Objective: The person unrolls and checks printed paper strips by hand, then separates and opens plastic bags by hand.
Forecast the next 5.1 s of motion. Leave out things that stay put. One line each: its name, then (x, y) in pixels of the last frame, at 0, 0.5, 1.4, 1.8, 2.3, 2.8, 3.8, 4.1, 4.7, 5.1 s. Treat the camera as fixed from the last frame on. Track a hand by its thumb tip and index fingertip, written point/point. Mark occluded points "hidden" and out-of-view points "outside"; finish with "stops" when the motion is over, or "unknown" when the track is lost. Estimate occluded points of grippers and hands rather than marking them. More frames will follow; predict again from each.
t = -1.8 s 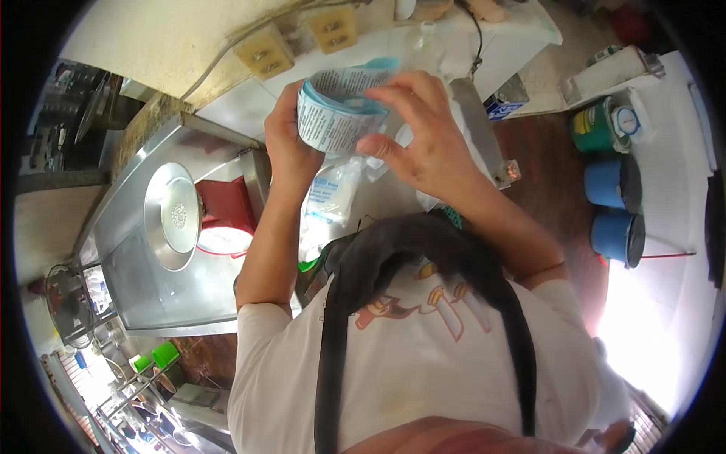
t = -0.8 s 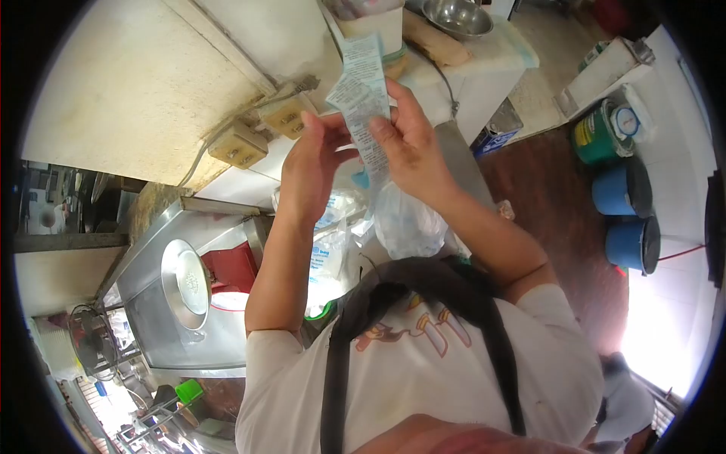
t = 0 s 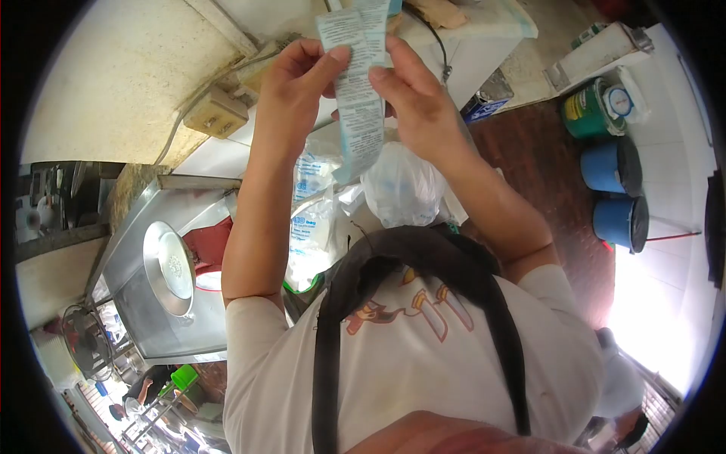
long printed label strip with blue backing: (369, 74) (381, 71) (401, 64) (397, 65) (382, 69) (428, 57) outside outside outside outside
shorter printed label strip with blue backing: (349, 85) (325, 98) (338, 90) (330, 85) (367, 96) (448, 69) (515, 37) (503, 24) stops
left hand: (342, 47)/(340, 58) (298, 43)/(306, 44) (315, 49)/(323, 46) (328, 68)/(314, 32) (364, 53)/(376, 57) (447, 58)/(451, 64) (481, 9)/(476, 6) outside (478, 2)/outside outside
right hand: (372, 69)/(358, 43) (383, 64)/(370, 46) (422, 52)/(406, 24) (415, 54)/(404, 25) (400, 65)/(391, 37) (474, 54)/(437, 62) outside outside outside outside

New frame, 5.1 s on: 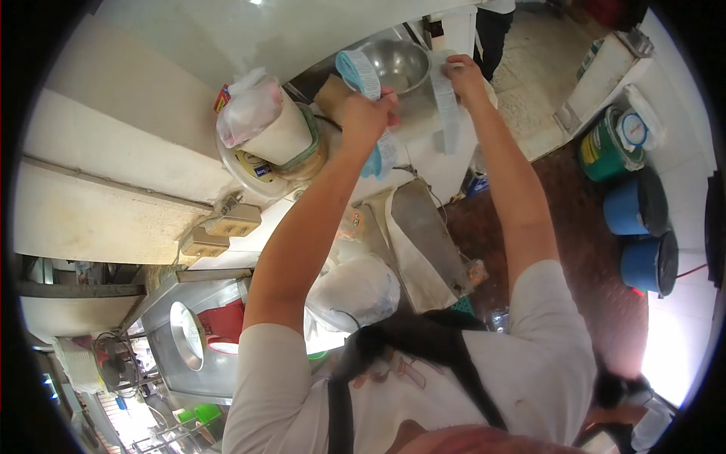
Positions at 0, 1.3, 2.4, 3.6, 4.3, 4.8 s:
long printed label strip with blue backing: (368, 102) (355, 97) (393, 101) (405, 102) (378, 119) (423, 113)
shorter printed label strip with blue backing: (446, 102) (424, 116) (420, 133) (423, 124) (418, 122) (408, 149)
stainless steel bowl: (394, 66) (378, 57) (417, 72) (424, 62) stops
left hand: (395, 99)/(392, 96) (380, 80)/(376, 78) (416, 92)/(417, 92) (427, 94)/(421, 86) (376, 141)/(364, 118) (416, 125)/(408, 108)
right hand: (441, 67)/(446, 60) (414, 73)/(418, 59) (440, 104)/(440, 94) (414, 139)/(425, 145) (418, 139)/(423, 140) (412, 140)/(413, 143)

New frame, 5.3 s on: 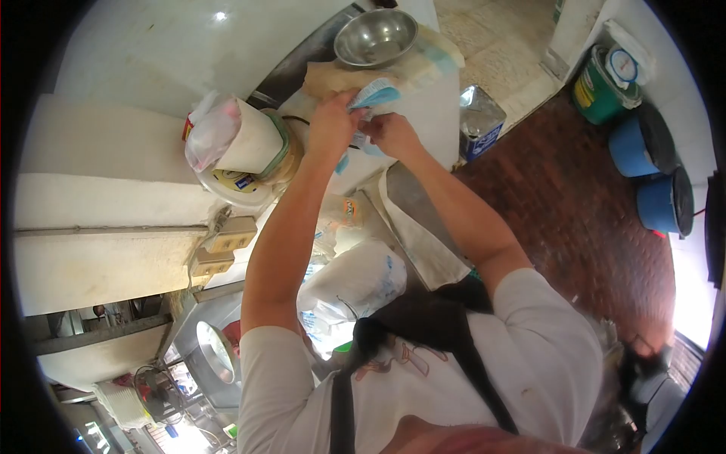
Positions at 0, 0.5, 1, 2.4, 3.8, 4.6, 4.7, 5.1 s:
long printed label strip with blue backing: (369, 99) (295, 189) (278, 231) (272, 235) (263, 251) (279, 221) (305, 300) (255, 254)
left hand: (361, 111)/(356, 92) (285, 155)/(308, 151) (263, 217)/(274, 205) (209, 240)/(211, 223) (228, 257)/(252, 226) (226, 238)/(218, 213) (222, 230)/(219, 210) (214, 238)/(201, 222)
right hand: (360, 127)/(371, 136) (336, 167)/(337, 150) (278, 200)/(287, 192) (367, 264)/(352, 181) (277, 261)/(276, 213) (405, 218)/(395, 203) (411, 253)/(395, 237) (316, 295)/(303, 223)

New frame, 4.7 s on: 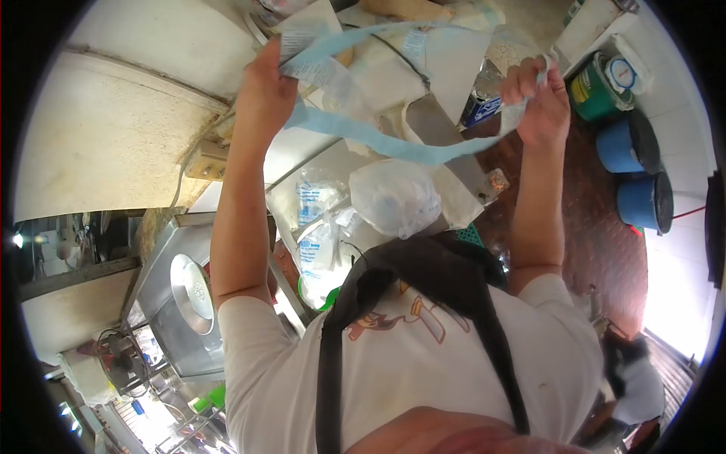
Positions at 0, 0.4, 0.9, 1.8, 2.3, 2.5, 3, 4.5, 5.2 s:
long printed label strip with blue backing: (397, 142) (353, 73) (360, 95) (369, 79) (397, 136) (406, 151) (400, 128) (404, 69) (387, 52)
left hand: (287, 68)/(294, 43) (301, 48)/(307, 16) (299, 56)/(319, 50) (254, 77)/(254, 54) (250, 163)/(256, 163) (249, 192)/(238, 187) (401, 128)/(396, 122) (370, 92)/(369, 78) outside
right hand: (542, 78)/(529, 65) (460, 96)/(441, 40) (401, 106)/(408, 106) (484, 117)/(485, 116) (507, 122)/(508, 122) (469, 109)/(473, 108) (403, 68)/(386, 28) (487, 24)/outside (391, 43)/outside

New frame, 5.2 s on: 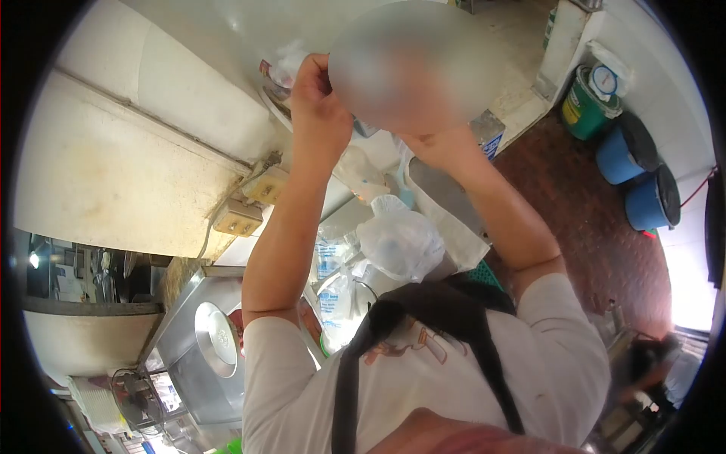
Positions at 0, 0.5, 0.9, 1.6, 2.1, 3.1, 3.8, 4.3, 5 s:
long printed label strip with blue backing: (369, 123) (369, 138) (379, 101) (374, 106) (349, 106) (366, 121) (349, 115) (367, 108) (379, 110)
left hand: (346, 71)/(344, 66) (320, 76)/(318, 58) (364, 95)/(361, 79) (379, 103)/(371, 77) (354, 91)/(349, 87) (335, 87)/(362, 89) (329, 72)/(347, 63) (370, 96)/(366, 91) (369, 100)/(358, 80)
right hand: (368, 117)/(388, 49) (372, 132)/(347, 80) (381, 93)/(373, 58) (386, 107)/(372, 65) (367, 118)/(372, 82) (382, 91)/(378, 78) (376, 93)/(354, 77) (385, 100)/(375, 89) (397, 102)/(382, 80)

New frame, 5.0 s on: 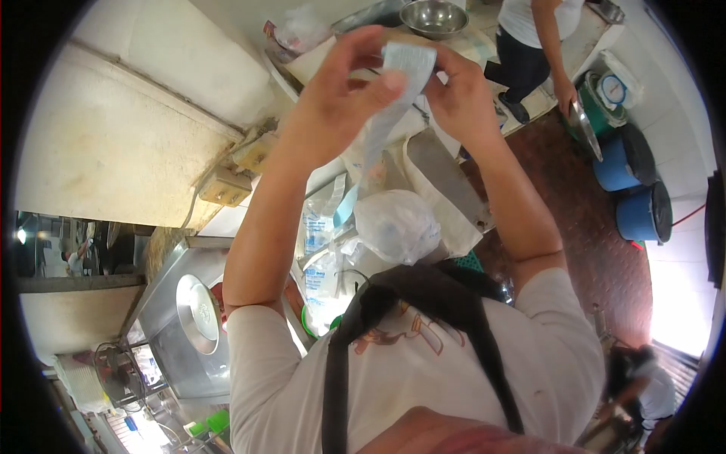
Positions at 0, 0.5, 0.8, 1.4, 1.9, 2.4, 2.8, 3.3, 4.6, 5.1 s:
long printed label strip with blue backing: (399, 82) (366, 98) (383, 64) (365, 106) (360, 78) (424, 68) (456, 60) (396, 52) (388, 64) (370, 78)
left hand: (396, 68)/(381, 46) (370, 47)/(383, 57) (397, 71)/(378, 40) (378, 64)/(387, 69) (369, 33)/(361, 30) (413, 149)/(412, 134) (371, 165)/(361, 166) (369, 46)/(354, 10) (353, 37)/(334, 28) (308, 49)/(309, 35)
right hand: (418, 76)/(406, 50) (404, 57)/(385, 37) (401, 64)/(400, 66) (405, 58)/(386, 41) (374, 71)/(370, 52) outside unknown

